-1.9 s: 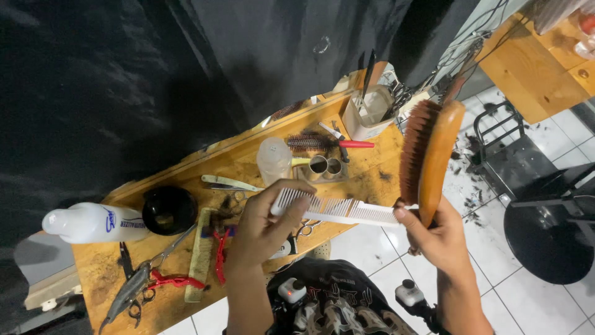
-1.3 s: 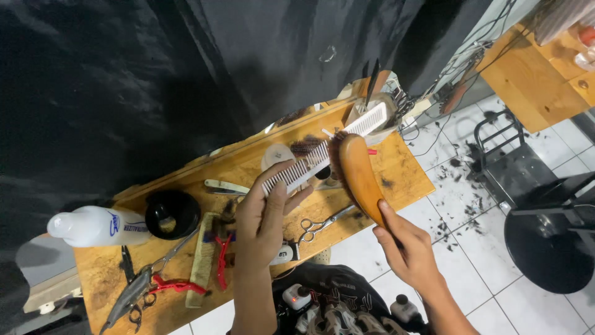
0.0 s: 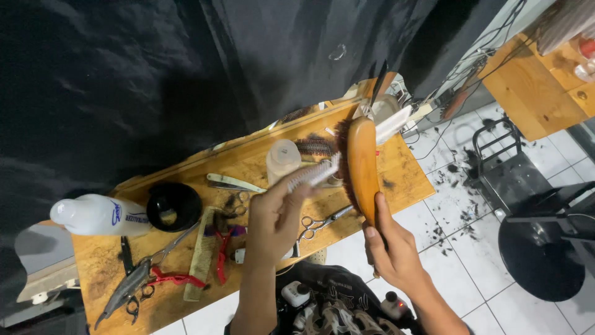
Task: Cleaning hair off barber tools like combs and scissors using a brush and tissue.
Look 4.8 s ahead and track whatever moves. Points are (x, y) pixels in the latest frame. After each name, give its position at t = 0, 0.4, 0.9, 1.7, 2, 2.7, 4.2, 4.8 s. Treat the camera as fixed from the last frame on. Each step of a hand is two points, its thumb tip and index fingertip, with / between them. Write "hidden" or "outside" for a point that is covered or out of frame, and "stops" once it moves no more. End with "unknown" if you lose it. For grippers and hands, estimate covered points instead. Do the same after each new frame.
wooden bristle brush: (362, 171) (363, 169) (370, 157) (333, 190) (349, 171) (336, 183) (374, 156) (382, 155)
white comb: (346, 154) (356, 161) (361, 185) (326, 129) (370, 170) (371, 147) (346, 166) (329, 185)
left hand: (305, 186)/(312, 167) (307, 189)/(317, 172) (323, 201)/(334, 186) (291, 179)/(295, 157) (331, 207)/(332, 185) (314, 193)/(318, 170) (289, 189)/(305, 173) (311, 184)/(310, 163)
right hand: (371, 231)/(380, 195) (374, 227)/(385, 192) (377, 221)/(389, 185) (356, 242)/(359, 208) (366, 230)/(372, 194) (358, 238)/(363, 203) (383, 213)/(393, 182) (370, 218)/(368, 217)

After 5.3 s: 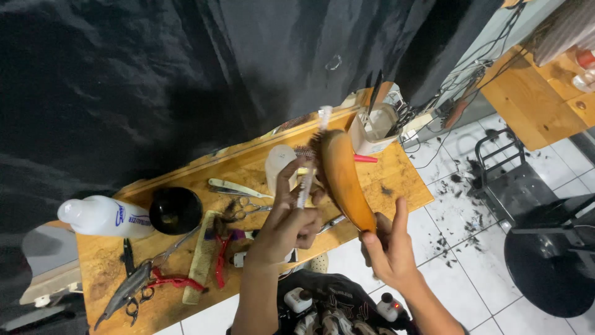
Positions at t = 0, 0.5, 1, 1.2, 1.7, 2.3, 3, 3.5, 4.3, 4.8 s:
wooden bristle brush: (345, 182) (351, 201) (344, 205) (337, 202) (336, 203) (349, 199) (370, 181) (396, 165) (427, 169) (418, 165)
white comb: (313, 160) (351, 177) (329, 170) (340, 184) (325, 181) (312, 186) (323, 217) (331, 208) (337, 195) (330, 191)
left hand: (316, 213)/(303, 159) (326, 213)/(325, 202) (306, 214)/(311, 206) (317, 218)/(318, 219) (301, 222)/(308, 197) (290, 221)/(296, 191) (311, 232)/(328, 205) (313, 230)/(325, 206) (312, 211)/(321, 192) (314, 208)/(319, 196)
right hand: (366, 235)/(375, 209) (371, 239)/(378, 208) (367, 239)/(372, 209) (363, 236)/(370, 206) (366, 236)/(369, 205) (375, 232)/(381, 202) (387, 220)/(400, 193) (401, 210)/(419, 182) (428, 217)/(449, 191) (416, 218)/(431, 190)

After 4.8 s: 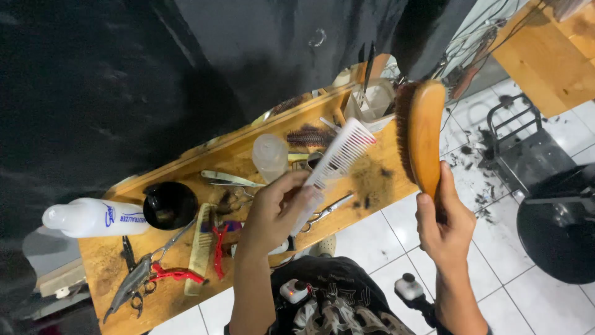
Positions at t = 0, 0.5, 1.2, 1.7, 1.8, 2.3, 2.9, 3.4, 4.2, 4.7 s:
wooden bristle brush: (423, 141) (347, 260) (366, 244) (404, 126) (400, 123) (392, 116) (387, 116) (392, 115) stops
white comb: (327, 174) (302, 151) (327, 149) (361, 101) (353, 90) (362, 73) (348, 90) (351, 87) (353, 82) (358, 86)
left hand: (310, 193)/(315, 180) (296, 167)/(292, 138) (320, 143)/(336, 142) (378, 118)/(368, 101) (372, 102)/(360, 85) (374, 80)/(366, 74) (358, 98)/(353, 96) (359, 103)/(350, 86) (364, 92)/(356, 87) (365, 104)/(356, 78)
right hand: (421, 199)/(437, 169) (393, 263)/(374, 239) (403, 243)/(387, 223) (418, 163)/(421, 141) (414, 158)/(416, 137) (406, 148)/(405, 131) (404, 146)/(402, 130) (406, 146)/(406, 130) (405, 149)/(406, 134) (407, 151)/(407, 135)

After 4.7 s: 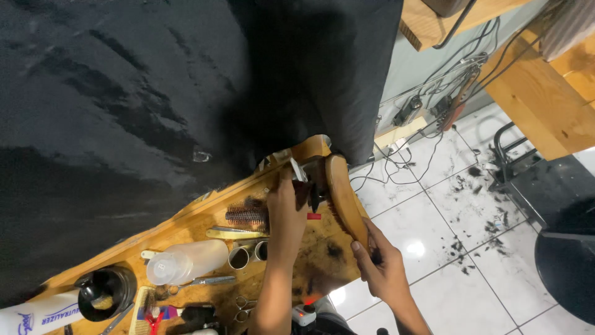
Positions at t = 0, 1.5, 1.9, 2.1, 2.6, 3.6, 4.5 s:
wooden bristle brush: (344, 202) (349, 191) (345, 186) (347, 183) (344, 183) (345, 186) (347, 192)
white comb: (298, 171) (315, 188) (312, 195) (304, 192) (290, 186) (310, 156) (306, 150)
left hand: (307, 191)/(297, 163) (313, 198)/(306, 196) (318, 198)/(312, 185) (315, 194)/(309, 184) (302, 185)/(295, 166) (316, 172)/(307, 162) (309, 167)/(301, 158)
right hand: (355, 244)/(360, 219) (357, 236)/(362, 210) (352, 231)/(357, 205) (353, 227)/(358, 202) (352, 227)/(356, 201) (352, 229)/(357, 205) (353, 238)/(359, 210)

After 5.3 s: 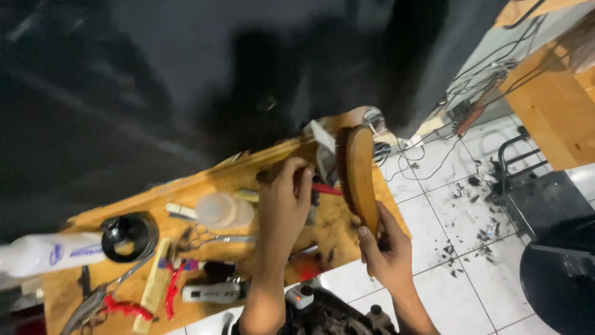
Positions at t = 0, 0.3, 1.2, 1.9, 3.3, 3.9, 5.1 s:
wooden bristle brush: (359, 179) (323, 197) (173, 305) (169, 301) (191, 317) (163, 324) (131, 320)
black scissors: hidden hidden (59, 323) (59, 323) (59, 323) (59, 323) (96, 334)
red hair clip: (128, 309) (128, 309) (128, 309) (128, 309) (144, 321) hidden (144, 327)
silver scissors: (123, 277) (123, 277) (123, 277) (123, 277) (123, 277) (123, 277) (144, 281)
left hand: (310, 170)/(305, 165) (286, 223)/(282, 215) outside outside/(148, 320) (139, 328)/(134, 324) (112, 322)/(97, 313) (138, 329)/(128, 328)
right hand: (363, 230)/(371, 203) (332, 256)/(342, 223) (207, 334)/(199, 303) (197, 329)/(194, 296) outside/(214, 307) outside/(185, 316) outside/(155, 313)

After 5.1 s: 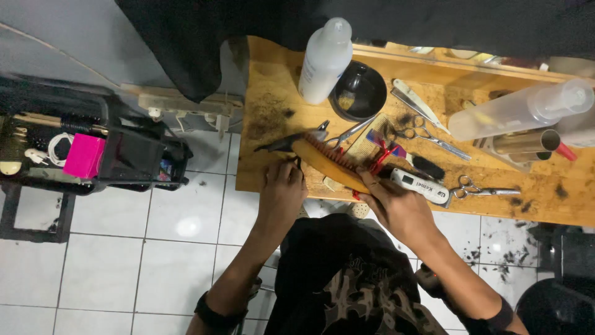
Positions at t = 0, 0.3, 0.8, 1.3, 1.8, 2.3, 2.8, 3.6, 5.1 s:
wooden bristle brush: (330, 165) (331, 153) (350, 152) (365, 164) (381, 174) (467, 215) (539, 327) outside outside
black scissors: (299, 160) (301, 152) (304, 147) (310, 143) (324, 161) (449, 221) outside outside outside
dark grey hair clip: (284, 143) (294, 130) (294, 130) (294, 130) (294, 130) (294, 130) (294, 130) hidden hidden
left hand: (303, 181)/(297, 174) (300, 182)/(292, 177) (306, 169)/(288, 158) (293, 163)/(289, 152) (318, 179)/(312, 154) (420, 229)/(416, 216) outside outside outside
right hand: (361, 199)/(363, 169) (358, 186)/(364, 156) (372, 192)/(384, 159) (386, 202)/(398, 173) (402, 217)/(414, 190) (472, 265)/(485, 240) outside outside outside

